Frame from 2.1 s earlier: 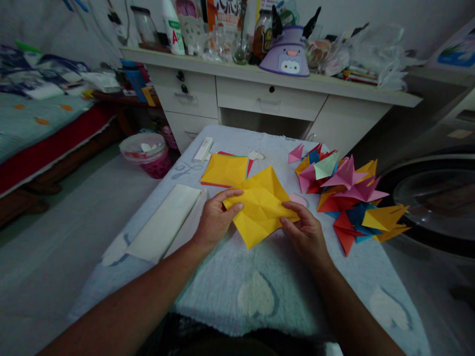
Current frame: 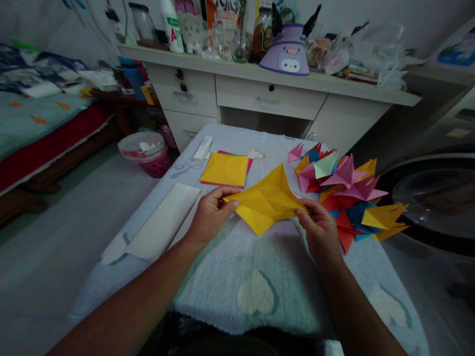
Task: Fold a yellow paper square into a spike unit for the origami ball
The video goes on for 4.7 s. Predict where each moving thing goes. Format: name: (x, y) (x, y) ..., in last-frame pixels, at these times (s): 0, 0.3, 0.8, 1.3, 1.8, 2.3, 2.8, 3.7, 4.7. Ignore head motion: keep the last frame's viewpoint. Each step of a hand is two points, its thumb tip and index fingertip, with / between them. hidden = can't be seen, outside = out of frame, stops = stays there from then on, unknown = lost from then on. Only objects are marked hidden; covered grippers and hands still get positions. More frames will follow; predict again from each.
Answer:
creased yellow origami paper: (266, 201) (265, 208) (267, 235) (273, 222) (267, 209) (263, 207) stops
left hand: (240, 202)/(239, 192) (238, 197)/(238, 197) (248, 210)/(246, 209) (255, 235)/(254, 197) (244, 206)/(240, 192) (237, 200)/(234, 194) (244, 212)/(245, 198) (238, 201)/(236, 199) (232, 196)/(231, 184)
right hand: (296, 210)/(297, 201) (297, 211)/(295, 208) (290, 218)/(293, 199) (296, 212)/(299, 206) (294, 212)/(302, 206) (293, 213)/(293, 205) (295, 212)/(295, 206) (299, 210)/(298, 208) (302, 210)/(301, 206)

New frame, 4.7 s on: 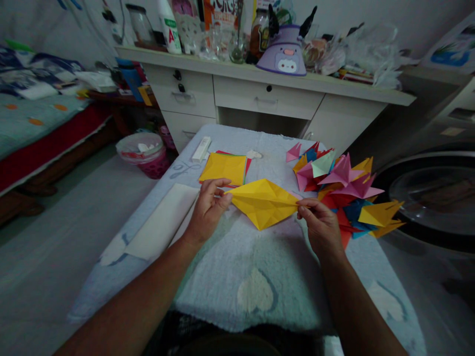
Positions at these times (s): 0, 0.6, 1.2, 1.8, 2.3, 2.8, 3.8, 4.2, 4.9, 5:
creased yellow origami paper: (263, 203) (265, 198) (272, 192) (266, 203) (260, 208) (261, 205) stops
left hand: (231, 196)/(230, 184) (230, 198)/(234, 193) (235, 205)/(231, 189) (230, 209)/(238, 199) (233, 216)/(233, 218) (229, 210)/(230, 214) (266, 247)/(269, 221) (262, 251)/(259, 221) (252, 235)/(257, 222) (255, 234)/(256, 223)
right hand: (299, 208)/(298, 204) (301, 207)/(300, 204) (304, 207)/(311, 200) (295, 212)/(296, 210) (290, 220)/(285, 218) (288, 213)/(289, 215) (278, 222)/(265, 216) (277, 221)/(265, 216) (268, 225)/(260, 216) (266, 228)/(257, 217)

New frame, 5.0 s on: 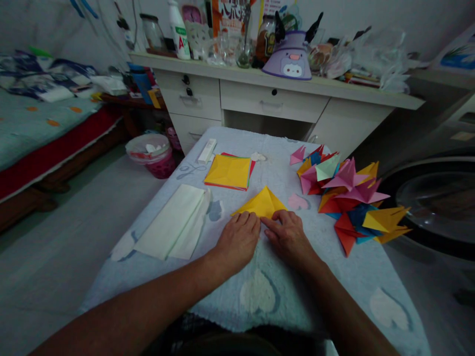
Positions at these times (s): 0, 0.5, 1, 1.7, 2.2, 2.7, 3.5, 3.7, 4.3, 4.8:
creased yellow origami paper: (262, 205) (263, 206) (265, 207) (265, 209) (275, 215) (267, 219) (263, 222) stops
left hand: (258, 236)/(259, 225) (255, 240)/(250, 227) (248, 241)/(245, 226) (244, 216)/(243, 216) (244, 212)/(240, 188) (245, 219)/(250, 210) stops
right hand: (269, 230)/(260, 219) (288, 229)/(281, 222) (305, 227)/(298, 223) (293, 219)/(292, 219) (306, 213)/(308, 210) (295, 214)/(297, 207) (273, 229)/(264, 221) (271, 229)/(264, 222) (288, 220)/(285, 210) (276, 226)/(266, 221)

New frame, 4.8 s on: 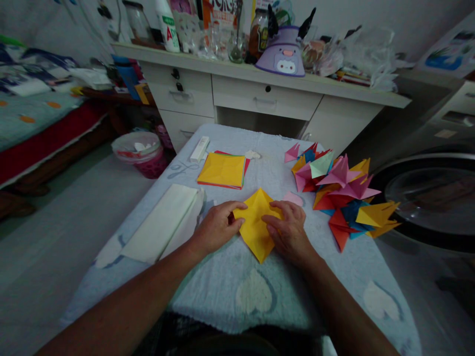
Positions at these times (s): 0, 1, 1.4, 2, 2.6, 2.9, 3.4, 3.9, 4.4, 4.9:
left hand: (241, 220)/(248, 210) (241, 221)/(247, 209) (240, 221)/(246, 209) (238, 218)/(244, 207) (238, 216)/(243, 213) (241, 222)/(249, 212) (240, 218)/(248, 216) (253, 223)/(256, 223) (260, 226)/(261, 227) (257, 227)/(261, 229)
right hand: (271, 224)/(262, 219) (282, 223)/(282, 205) (283, 225)/(275, 210) (280, 223)/(274, 208) (280, 219)/(274, 220) (280, 224)/(272, 214) (277, 224)/(271, 223) (273, 226)/(270, 223) (272, 229)/(266, 227) (274, 230)/(268, 223)

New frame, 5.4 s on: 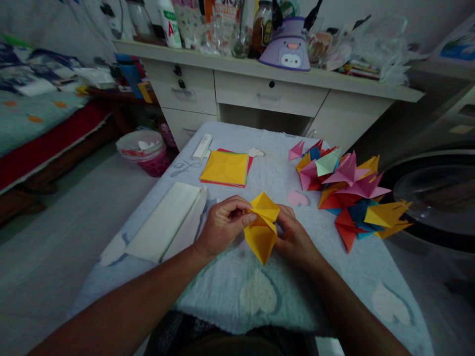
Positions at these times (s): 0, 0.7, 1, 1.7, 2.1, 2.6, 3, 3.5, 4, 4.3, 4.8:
creased yellow origami paper: (262, 225) (262, 227) (256, 217) (260, 220) (261, 221) (259, 227) (265, 226) (270, 220) (260, 214) stops
left hand: (255, 216)/(253, 216) (254, 209)/(249, 210) (244, 202)/(240, 204) (250, 209)/(247, 215) (250, 208)/(246, 213) (253, 210)/(249, 210) (259, 221)/(258, 220) (269, 230)/(265, 222) (256, 213)/(254, 210) (250, 221)/(253, 206) (260, 234)/(256, 225)
right hand: (262, 234)/(259, 214) (259, 236)/(255, 213) (275, 229)/(277, 204) (258, 234)/(254, 235) (273, 240)/(268, 212) (258, 239)/(258, 213) (262, 236)/(261, 227) (268, 226)/(268, 223) (272, 218)/(273, 212) (273, 221)/(272, 211) (264, 225)/(271, 206)

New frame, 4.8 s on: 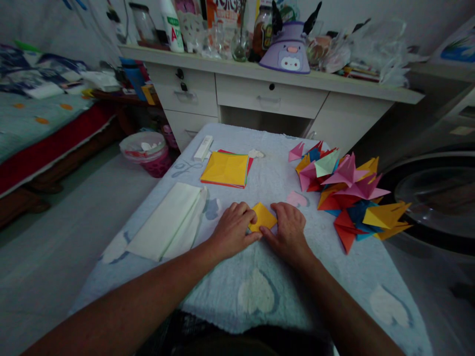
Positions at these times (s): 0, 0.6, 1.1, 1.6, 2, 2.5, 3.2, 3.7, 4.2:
left hand: (259, 234)/(255, 225) (261, 236)/(263, 217) (260, 237)/(260, 213) (249, 222)/(253, 207) (247, 220)/(252, 206) (253, 224)/(251, 216) (256, 227)/(248, 213) (252, 223)/(258, 208) (259, 222)/(258, 217)
right hand: (263, 225)/(271, 207) (271, 218)/(279, 197) (274, 226)/(260, 219) (267, 233)/(255, 225) (261, 228)/(257, 213) (270, 221)/(269, 205) (270, 224)/(270, 213) (271, 222)/(272, 214) (271, 219)/(269, 220)

